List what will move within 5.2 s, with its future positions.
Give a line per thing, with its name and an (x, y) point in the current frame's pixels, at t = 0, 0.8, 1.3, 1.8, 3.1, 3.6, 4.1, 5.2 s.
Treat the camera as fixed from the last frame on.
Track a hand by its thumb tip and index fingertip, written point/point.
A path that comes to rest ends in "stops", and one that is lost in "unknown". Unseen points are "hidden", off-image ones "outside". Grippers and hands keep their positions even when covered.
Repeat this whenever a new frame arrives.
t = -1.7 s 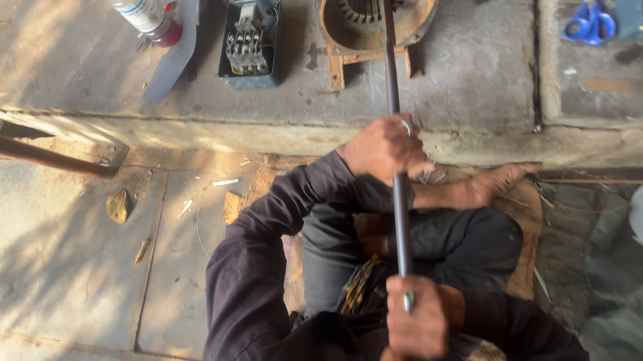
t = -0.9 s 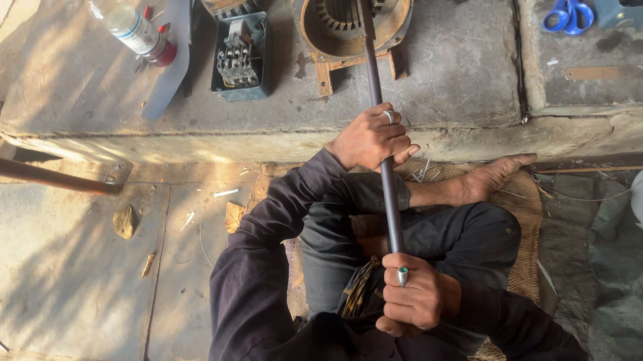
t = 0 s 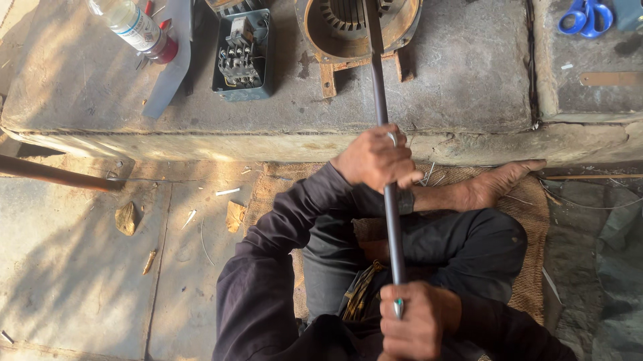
long metal rod with flat file blade: (384, 130) (388, 156) (386, 148) (364, 64) (367, 34) (385, 111) (382, 131) (382, 124)
left hand: (418, 167)/(398, 166) (426, 197)/(406, 193) (422, 181)/(406, 179) (397, 90)/(371, 99) (403, 66)/(386, 73) (419, 155)/(401, 154) (417, 181)/(407, 175) (423, 158)/(400, 161)
right hand: (381, 335)/(411, 329) outside (382, 330)/(408, 331) (331, 273)/(358, 263) (378, 199)/(389, 206) (398, 296)/(404, 305) (386, 333)/(404, 344) (382, 335)/(411, 351)

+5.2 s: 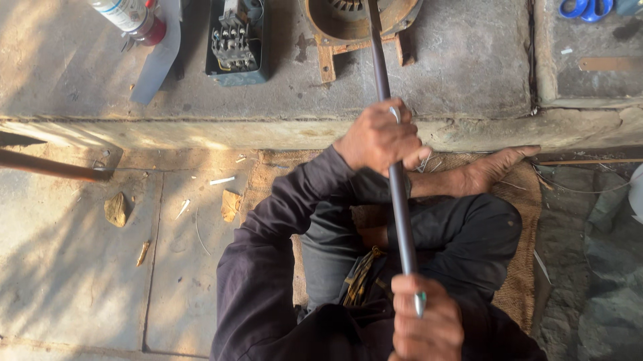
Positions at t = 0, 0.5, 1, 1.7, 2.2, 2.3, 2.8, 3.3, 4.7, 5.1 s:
long metal rod with flat file blade: (386, 108) (389, 85) (392, 105) (391, 111) (376, 56) (383, 96) (394, 130) (391, 139) (395, 129) (396, 121)
left hand: (427, 144)/(403, 147) (433, 119)/(408, 129) (430, 144)/(410, 147) (428, 147)/(407, 154) (411, 96)/(387, 107) (415, 134)/(396, 140) (435, 180)/(415, 174) (430, 182)/(409, 180) (436, 171)/(419, 170) (433, 169)/(418, 164)
right hand: (387, 319)/(415, 333) (400, 298)/(425, 297) (392, 310)/(419, 314) (394, 312)/(414, 317) (372, 239)/(392, 251) (379, 272)/(400, 284) (395, 324)/(417, 342) (403, 326)/(405, 340) (414, 341)/(413, 324) (413, 318)/(410, 300)

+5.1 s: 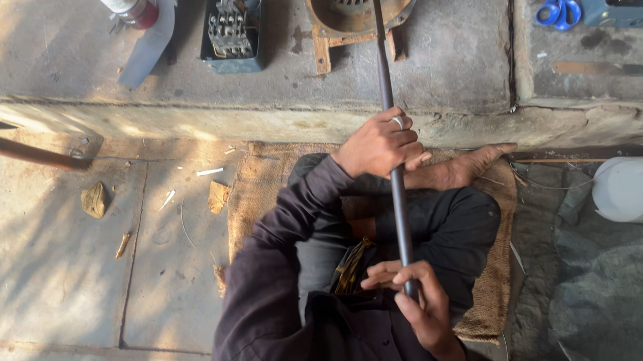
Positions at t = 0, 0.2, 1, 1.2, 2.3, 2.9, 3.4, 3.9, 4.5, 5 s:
long metal rod with flat file blade: (389, 110) (378, 140) (395, 150) (391, 144) (374, 99) (372, 154) (373, 131) (376, 106) (381, 108) (379, 116)
left hand: (423, 156)/(409, 152) (415, 185)/(393, 181) (446, 234)/(415, 216) (458, 225)/(412, 220) (417, 153)/(392, 160) (412, 198)/(385, 206) (411, 177)/(390, 188) (412, 165)/(394, 174) (421, 162)/(405, 168) (416, 170)/(395, 175)
right hand: (402, 298)/(400, 282) (383, 336)/(391, 328) (417, 324)/(419, 318) (411, 341)/(420, 334) (384, 266)/(394, 277) (377, 309)/(388, 323) (378, 289)/(392, 300) (390, 282)/(404, 287) (391, 277)/(410, 285) (377, 278)/(396, 287)

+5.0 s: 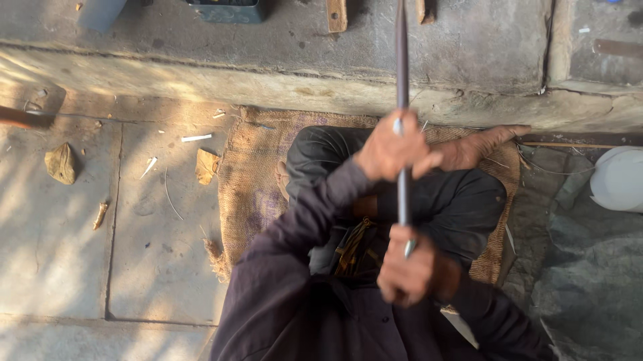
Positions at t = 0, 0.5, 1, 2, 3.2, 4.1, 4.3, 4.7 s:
long metal rod with flat file blade: (403, 90) (405, 126) (411, 182) (445, 105) (440, 92) (429, 58) (434, 67) (436, 73)
left hand: (439, 156)/(414, 159) (418, 191)/(411, 173) (279, 218)/(277, 207) (489, 141)/(466, 126) (472, 134)/(452, 127) (462, 105)/(438, 91) (463, 114)/(441, 105) (457, 123)/(439, 112)
right hand: (387, 268)/(406, 278) (388, 301)/(403, 314) (389, 335)/(404, 337) (473, 332)/(465, 319) (446, 337)/(444, 316) (434, 286)/(433, 274) (438, 294)/(440, 284) (436, 291)/(430, 293)

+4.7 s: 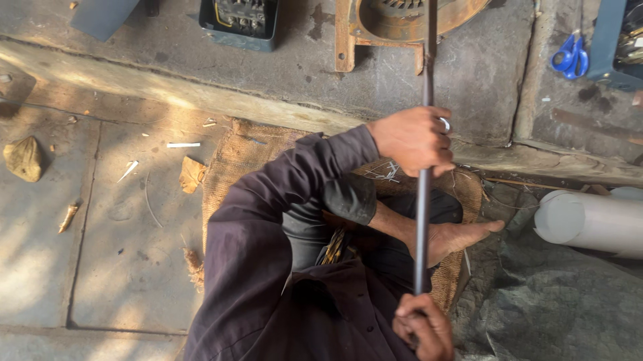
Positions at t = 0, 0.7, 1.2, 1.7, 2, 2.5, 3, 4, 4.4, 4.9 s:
long metal rod with flat file blade: (427, 120) (418, 130) (409, 155) (419, 86) (415, 74) (414, 141) (409, 146) (416, 65) (423, 111) (416, 150)
left hand: (441, 169)/(427, 157) (396, 122)/(409, 117) (405, 139)/(417, 156) (410, 81)/(422, 99) (408, 67)/(419, 87) (418, 145)/(431, 160) (413, 153)/(423, 172) (429, 18)/(423, 50) (424, 112)/(436, 134) (417, 165)/(429, 183)
right hand: (408, 312)/(404, 313) (412, 255)/(392, 248) (404, 297)/(384, 293) (411, 242)/(393, 239) (408, 223)/(389, 219) (422, 284)/(403, 283) (406, 306)/(386, 305) (407, 174)/(393, 174) (425, 257)/(410, 257) (411, 313)/(392, 312)

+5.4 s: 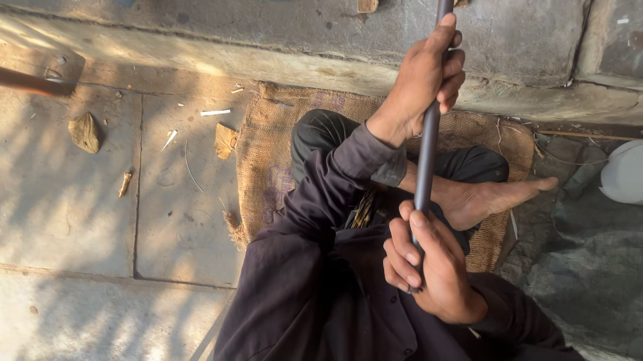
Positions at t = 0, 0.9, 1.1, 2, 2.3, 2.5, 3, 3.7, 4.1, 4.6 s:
long metal rod with flat file blade: (442, 30) (472, 135) (466, 136) outside (456, 27) (464, 67) (462, 69) (458, 12) (466, 130) (450, 82)
left hand: (446, 23)/(457, 51) (471, 142)/(485, 163) (466, 144)/(481, 166) outside/(457, 2) (459, 22)/(472, 45) (463, 72)/(480, 93) (460, 73)/(475, 98) (460, 11)/(472, 40) (467, 135)/(481, 157) (450, 88)/(462, 118)
right hand: (421, 215)/(401, 217) (475, 292)/(456, 291) (466, 294)/(450, 295) (413, 163)/(397, 167) (444, 199)/(427, 198) (463, 236)/(446, 235) (459, 241)/(437, 240) (451, 191)/(432, 192) (466, 277)/(447, 276) (436, 259)/(416, 257)

